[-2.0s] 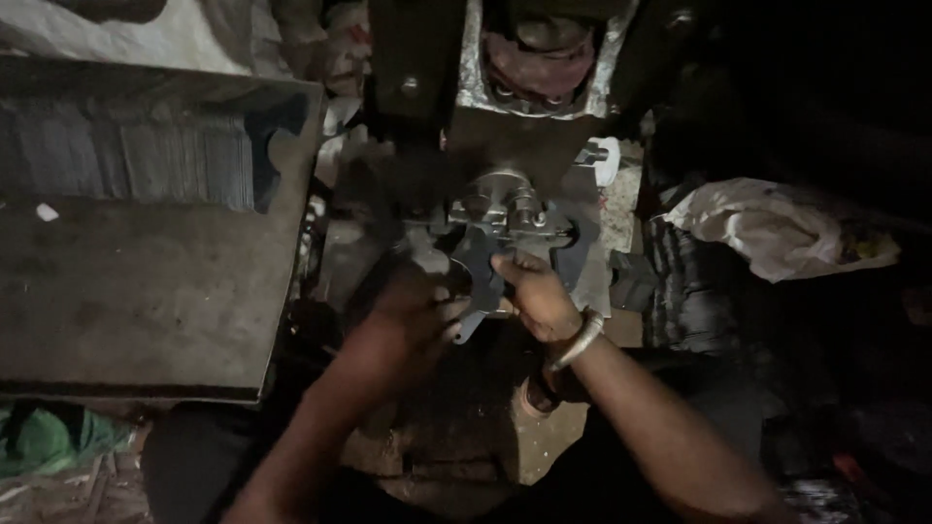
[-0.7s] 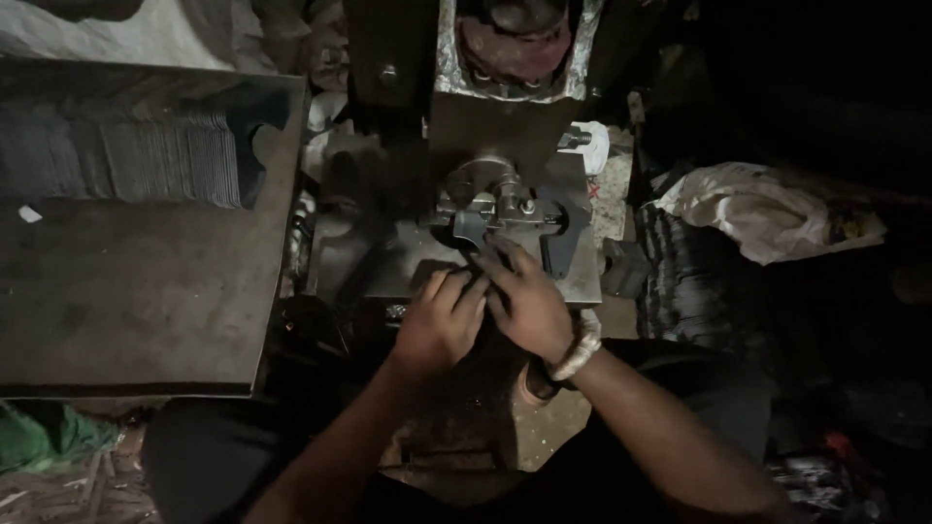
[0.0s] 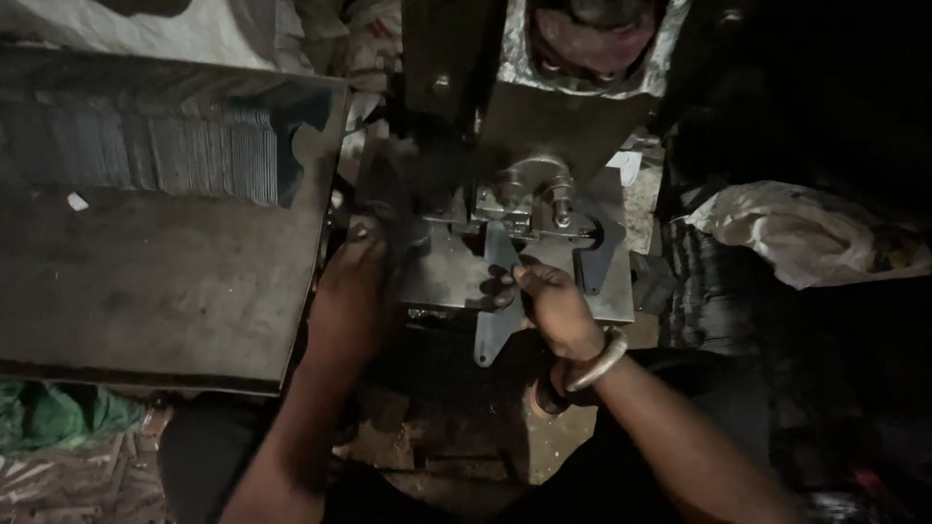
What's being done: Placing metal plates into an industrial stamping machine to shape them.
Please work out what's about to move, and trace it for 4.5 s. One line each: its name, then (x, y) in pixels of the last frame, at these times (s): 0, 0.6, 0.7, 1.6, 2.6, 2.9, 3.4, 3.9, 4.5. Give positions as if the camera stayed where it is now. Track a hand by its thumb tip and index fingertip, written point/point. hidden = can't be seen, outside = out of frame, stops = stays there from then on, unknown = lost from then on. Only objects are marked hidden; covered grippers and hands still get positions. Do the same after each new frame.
dark notched metal plate: (502, 294) (512, 294) (509, 290) (502, 291) (601, 242) (596, 243) hidden hidden hidden
dark notched metal plate: hidden hidden hidden (473, 262) (509, 256) (515, 255) (533, 258) (543, 259) (513, 288)
left hand: (396, 276)/(382, 245) (387, 290)/(382, 249) (387, 285)/(383, 242) (455, 336)/(461, 306) (510, 318)/(510, 285) (513, 315)/(510, 284) (528, 323)/(525, 290) (403, 252)/(394, 228) (464, 308)/(462, 275)
right hand: (516, 269)/(503, 285) (524, 269)/(511, 288) (524, 266)/(510, 286) (515, 251)/(503, 272) (614, 220)/(617, 210) (601, 223)/(611, 216) (557, 279)/(540, 246) (574, 249)/(568, 233) (549, 259)/(541, 253)

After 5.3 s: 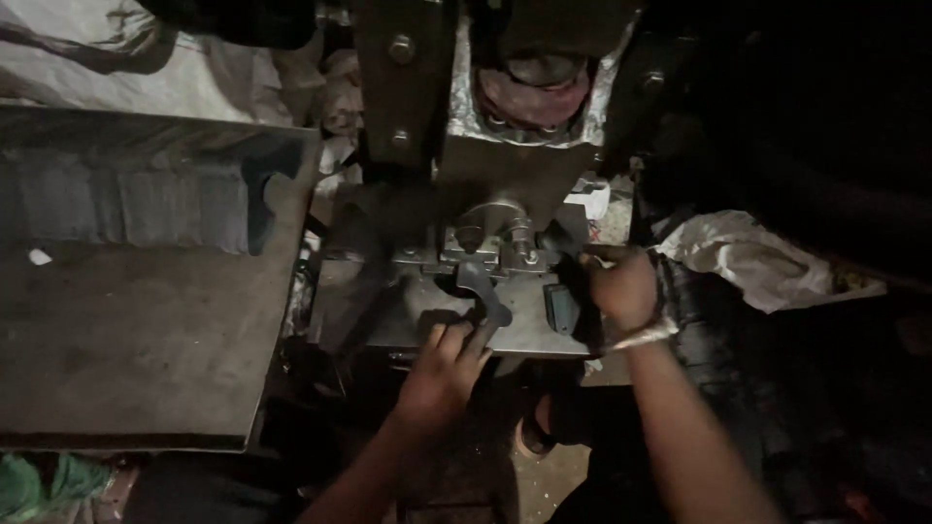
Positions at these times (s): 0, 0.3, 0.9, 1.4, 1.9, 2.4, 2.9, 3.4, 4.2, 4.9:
dark notched metal plate: (486, 298) (490, 298) (480, 350) (477, 320) (497, 317) (580, 295) hidden hidden hidden (585, 290)
dark notched metal plate: hidden hidden hidden hidden (465, 300) (482, 298) (513, 283) hidden hidden (500, 332)
left hand: (487, 357)/(489, 323) (489, 354)/(489, 325) (427, 339)/(404, 307) (357, 308)/(360, 291) (456, 366)/(464, 331) (487, 359)/(484, 325) (511, 342)/(512, 329) (508, 360)/(500, 332) (386, 310)/(370, 279) (370, 324)/(376, 288)
right hand: (591, 259)/(593, 247) (587, 259)/(597, 247) (496, 333)/(493, 346) (495, 284)/(484, 305) (500, 299)/(492, 305) (602, 288)/(607, 285) (608, 242)/(614, 231) (533, 284)/(527, 265) (541, 291)/(535, 288) (515, 310)/(508, 328)

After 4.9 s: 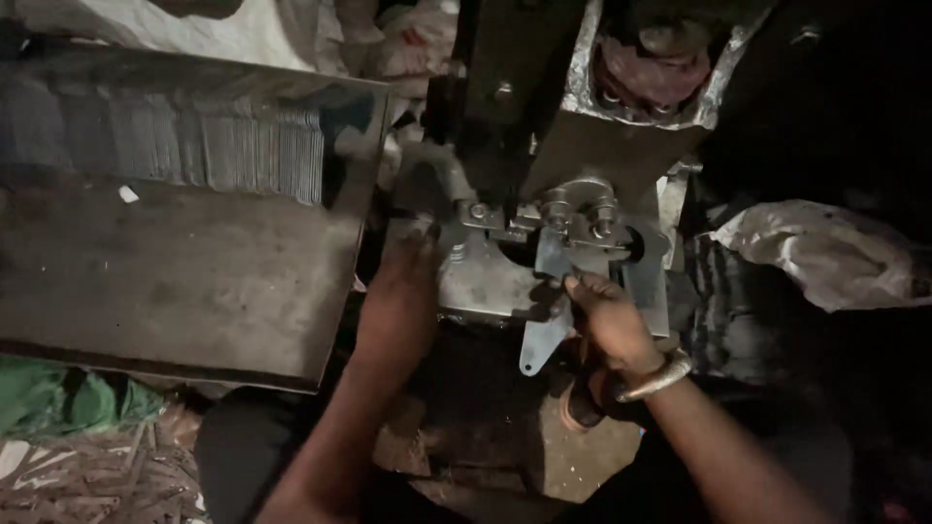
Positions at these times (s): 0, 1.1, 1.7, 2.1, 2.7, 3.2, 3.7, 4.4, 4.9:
dark notched metal plate: (550, 301) (555, 320) (638, 260) (651, 263) (651, 263) (651, 263) (651, 263) hidden hidden
dark notched metal plate: hidden (533, 269) (546, 274) (549, 278) (532, 306) (528, 297) (585, 302) (635, 262) (642, 265)
left hand: (423, 281)/(430, 246) (517, 341)/(523, 306) (543, 336)/(543, 303) (545, 338)/(546, 305) (433, 278)/(417, 251) (427, 287)/(432, 261) (528, 338)/(534, 304) (538, 340)/(543, 304) (541, 342)/(544, 317)
right hand: (566, 281)/(556, 299) (576, 295)/(572, 311) (647, 240)/(655, 237) (591, 305)/(589, 268) (554, 280)/(537, 296) (546, 267)/(530, 280) (616, 297)/(612, 292) (653, 254)/(660, 245) (552, 329)/(547, 296)

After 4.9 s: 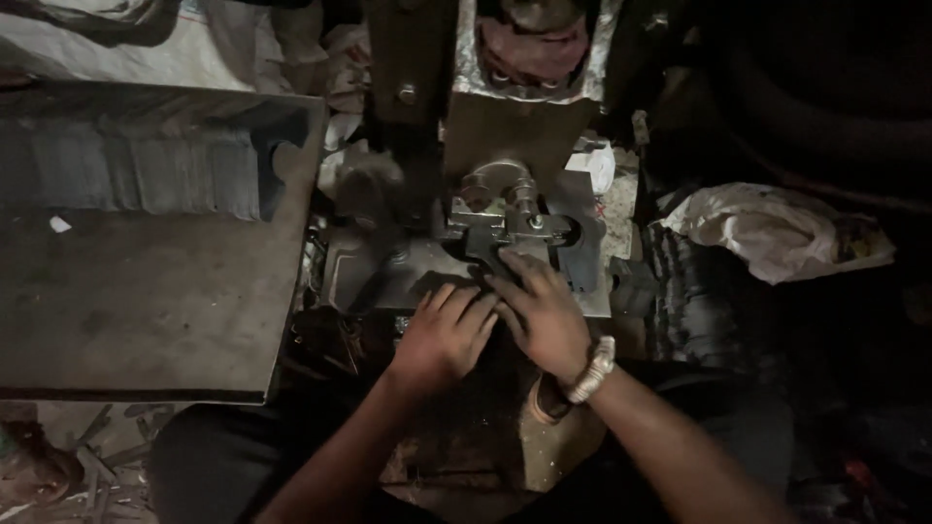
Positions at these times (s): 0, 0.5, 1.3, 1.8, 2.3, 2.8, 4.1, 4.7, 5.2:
dark notched metal plate: (491, 262) (479, 284) (491, 289) (582, 253) (587, 240) (587, 240) (587, 240) hidden hidden
dark notched metal plate: hidden hidden hidden (492, 267) (497, 266) (487, 288) (534, 288) (593, 260) (585, 252)
dark notched metal plate: hidden hidden hidden hidden hidden hidden (478, 269) (492, 278) (498, 270)
left hand: (491, 324)/(491, 299) (369, 288)/(356, 251) (465, 330)/(471, 292) (488, 325)/(488, 290) (491, 322)/(490, 293) (448, 319)/(437, 275) (441, 321)/(466, 301) (492, 335)/(495, 304) (496, 322)/(495, 296)
right hand: (502, 311)/(493, 279) (494, 256)/(484, 273) (518, 277)/(510, 280) (595, 230)/(600, 226) (537, 289)/(530, 263) (497, 320)/(490, 306) (562, 279)/(553, 279) (616, 242)/(612, 242) (595, 225)/(599, 216)

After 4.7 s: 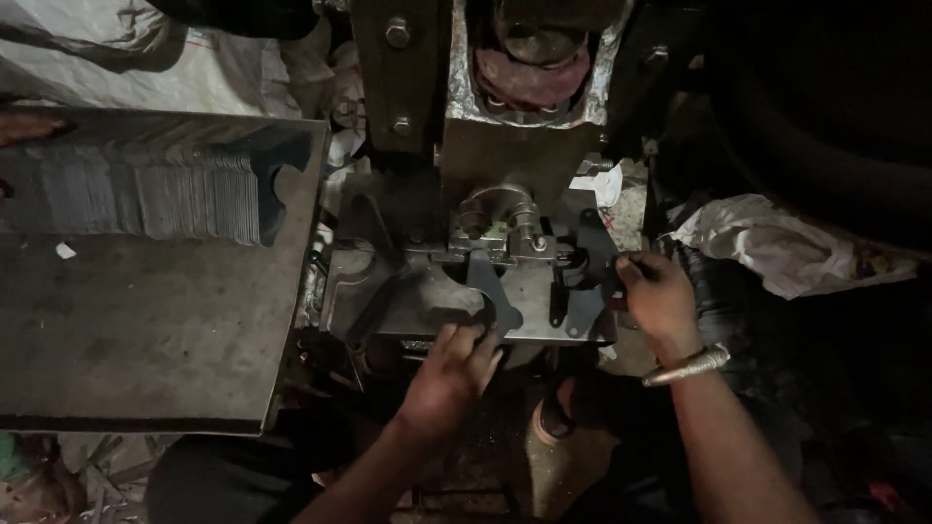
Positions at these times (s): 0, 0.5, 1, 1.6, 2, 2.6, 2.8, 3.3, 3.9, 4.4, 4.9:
dark notched metal plate: (495, 298) (497, 289) (470, 297) (484, 309) (486, 306) (599, 285) (593, 274) (600, 265) stops
dark notched metal plate: hidden hidden hidden hidden hidden (497, 288) (501, 289) (495, 283) (500, 342) (504, 316) (495, 314)
left hand: (497, 356)/(498, 324) (500, 342)/(498, 316) (494, 360)/(485, 312) (377, 310)/(370, 280) (385, 306)/(390, 284) (499, 347)/(498, 324) (500, 342)/(498, 324) (502, 339)/(497, 307) (452, 504)/(445, 455) (405, 370)/(405, 330) (385, 305)/(382, 277)
right hand: (619, 258)/(615, 258) (597, 242)/(602, 233) (505, 342)/(491, 313) (503, 274)/(494, 292) (504, 272)/(494, 290) (622, 275)/(629, 268) (605, 247)/(618, 242) (547, 320)/(527, 280) (510, 318)/(505, 329) (514, 283)/(501, 297) (508, 280)/(494, 295)

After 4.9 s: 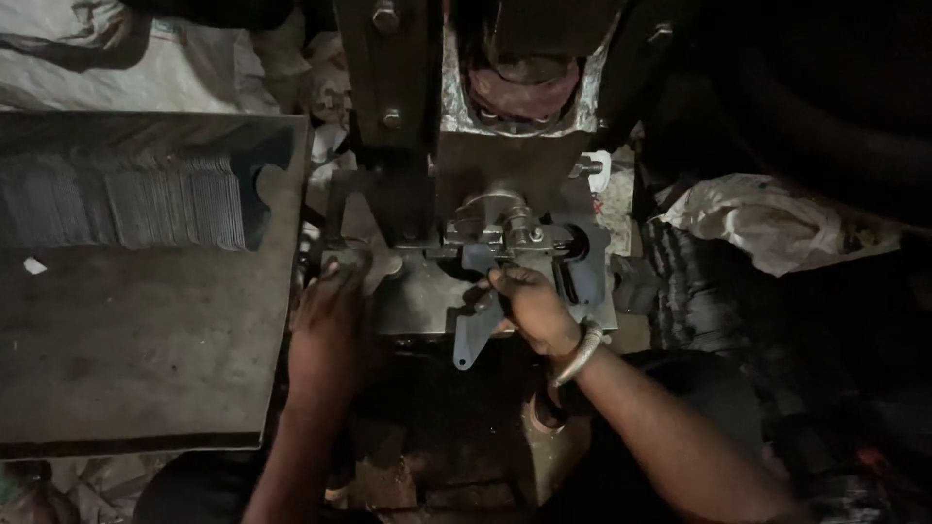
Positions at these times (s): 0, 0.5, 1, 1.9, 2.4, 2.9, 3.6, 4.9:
dark notched metal plate: (482, 307) (512, 316) (605, 260) (572, 263) (572, 263) (572, 263) (572, 263) hidden
light silver notched metal plate: hidden (389, 272) (487, 283) (487, 287) (482, 338) (478, 309) (504, 308) (584, 256)
blue-grey notched metal plate: hidden hidden hidden hidden (356, 257) (356, 257) (339, 255) (491, 286)
left hand: (367, 302)/(362, 273) (402, 344)/(407, 312) (493, 351)/(493, 316) (493, 340)/(486, 311) (389, 323)/(374, 304) (361, 314)/(356, 284) (361, 299)/(349, 261) (494, 342)/(494, 308)
right hand: (494, 271)/(479, 287) (527, 292)/(522, 307) (629, 247)/(621, 261) (535, 293)/(522, 269) (488, 332)/(488, 343) (492, 276)/(477, 291) (518, 291)/(514, 304) (564, 264)/(573, 244)

